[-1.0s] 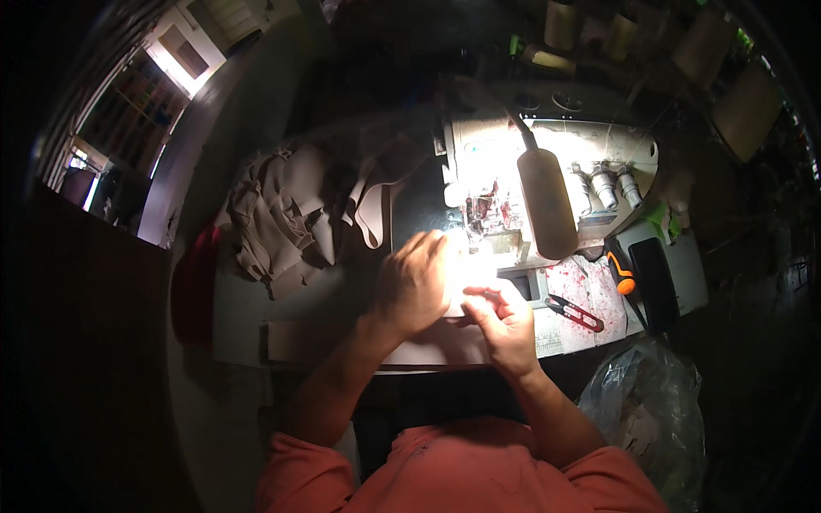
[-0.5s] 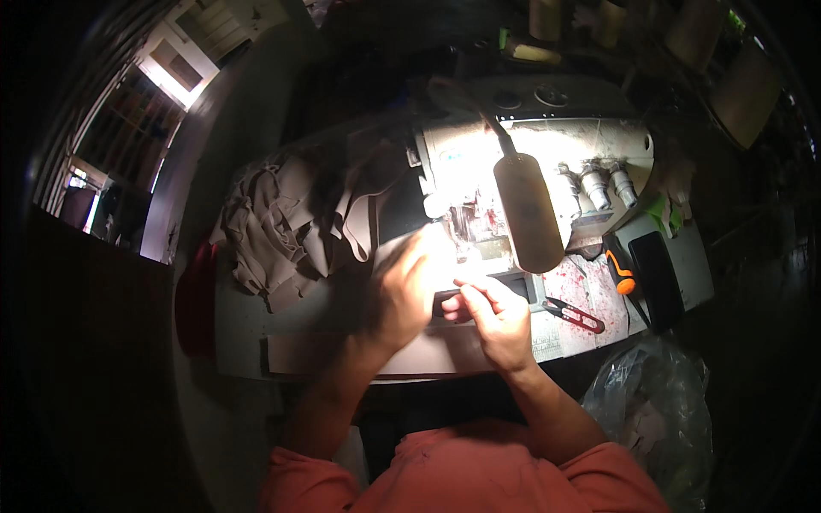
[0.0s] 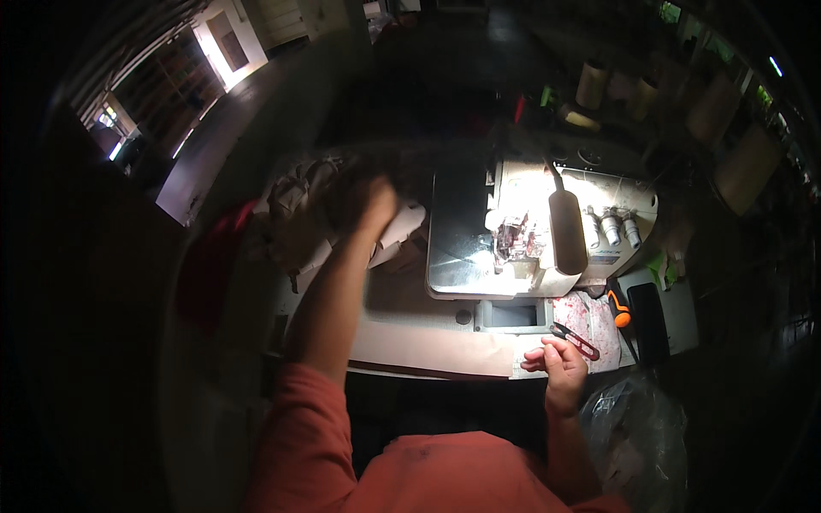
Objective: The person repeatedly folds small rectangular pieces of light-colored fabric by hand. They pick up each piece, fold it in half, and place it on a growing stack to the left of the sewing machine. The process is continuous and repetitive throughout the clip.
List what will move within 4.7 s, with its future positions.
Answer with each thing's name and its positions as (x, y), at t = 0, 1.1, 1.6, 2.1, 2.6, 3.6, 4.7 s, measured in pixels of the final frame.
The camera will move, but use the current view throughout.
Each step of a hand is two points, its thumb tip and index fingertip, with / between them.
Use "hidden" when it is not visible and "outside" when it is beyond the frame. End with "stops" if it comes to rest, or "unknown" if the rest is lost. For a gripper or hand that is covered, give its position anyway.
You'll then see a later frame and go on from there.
beige fabric strip: (417, 349) (415, 340) (436, 348) (477, 337) (485, 300) (447, 177) (435, 201)
beige fabric strip: hidden hidden (375, 339) (375, 339) (375, 339) (375, 339) (398, 342)
left hand: (397, 183)/(396, 169) (316, 328)/(337, 310) (492, 375)/(479, 320) (484, 309)/(481, 311) (481, 288)/(488, 277) (459, 236)/(459, 221) (486, 351)/(480, 352)
right hand: (553, 348)/(545, 341) (519, 345)/(511, 344) (497, 347)/(485, 340) (494, 345)/(493, 332) (496, 316)/(499, 302) (554, 347)/(547, 341) (502, 345)/(506, 347)

